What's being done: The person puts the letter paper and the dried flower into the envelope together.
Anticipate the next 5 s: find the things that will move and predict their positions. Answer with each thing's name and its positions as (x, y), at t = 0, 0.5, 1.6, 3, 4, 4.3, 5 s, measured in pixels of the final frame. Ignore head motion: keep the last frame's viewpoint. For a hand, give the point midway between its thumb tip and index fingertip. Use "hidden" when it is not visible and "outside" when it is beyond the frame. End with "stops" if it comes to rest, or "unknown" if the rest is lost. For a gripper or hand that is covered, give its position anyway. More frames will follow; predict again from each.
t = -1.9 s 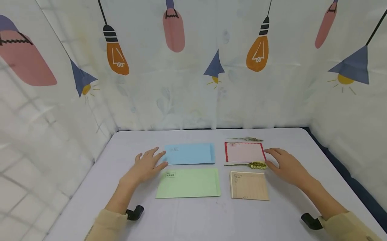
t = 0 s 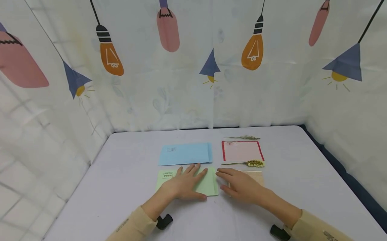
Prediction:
right hand: (213, 183) (213, 182) (210, 181) (205, 180) stops

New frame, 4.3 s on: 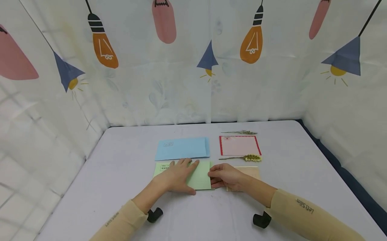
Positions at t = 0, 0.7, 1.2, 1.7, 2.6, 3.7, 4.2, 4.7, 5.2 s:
beige letter paper: (244, 179) (244, 179) (244, 179) (244, 179) (244, 179) (243, 181) (242, 180) (242, 178) (237, 171)
right hand: (201, 176) (203, 176) (202, 176) (203, 175) (238, 171) (250, 177) (251, 176) (251, 171) (247, 164)

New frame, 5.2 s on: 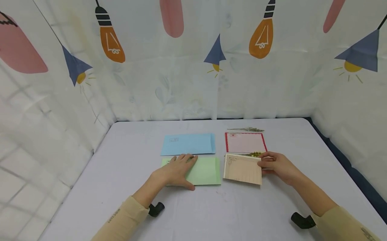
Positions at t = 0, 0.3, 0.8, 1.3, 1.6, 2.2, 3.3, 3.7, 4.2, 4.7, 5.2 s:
beige letter paper: (242, 169) (237, 168) (236, 169) (234, 171) (234, 171) (226, 172) (223, 171) (222, 172) (220, 171) hidden hidden
right hand: (254, 162) (248, 162) (246, 162) (242, 163) (241, 163) (231, 163) (222, 164) (220, 167) (216, 167) (214, 166) (213, 166)

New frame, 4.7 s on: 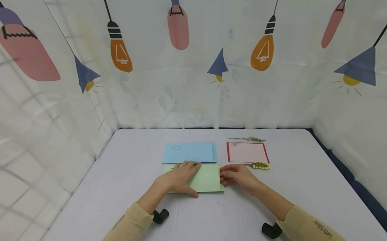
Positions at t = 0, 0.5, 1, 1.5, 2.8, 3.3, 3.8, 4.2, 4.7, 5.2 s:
yellow dried flower: (256, 165) (256, 165) (256, 165) (256, 165) (255, 166) (252, 167) (252, 166) (251, 166) (249, 170) (242, 172)
right hand: (216, 174) (215, 174) (227, 173) (242, 170) (261, 168) (259, 169) (259, 169) (259, 168) (256, 172) (249, 174)

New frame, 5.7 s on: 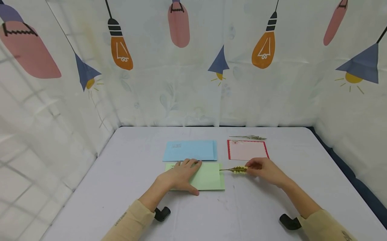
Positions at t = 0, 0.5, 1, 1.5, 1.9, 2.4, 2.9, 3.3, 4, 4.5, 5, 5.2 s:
yellow dried flower: (235, 170) (229, 171) (227, 172) (225, 174) (224, 175) (223, 176) (223, 175) (223, 175) (221, 176) hidden hidden hidden
right hand: (242, 172) (234, 172) (230, 173) (227, 174) (222, 175) (221, 176) (220, 177) (220, 175) (216, 175) (215, 172) (217, 172) (219, 171)

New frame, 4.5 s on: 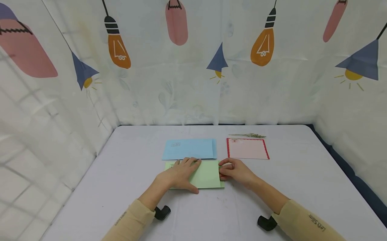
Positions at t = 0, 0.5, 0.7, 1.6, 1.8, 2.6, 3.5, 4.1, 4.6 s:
left hand: (194, 177) (194, 178) (195, 179) (203, 163) (203, 158) (200, 150) (198, 149) stops
right hand: (214, 171) (216, 171) (218, 170) (221, 158) (218, 155) (212, 147) (208, 147) stops

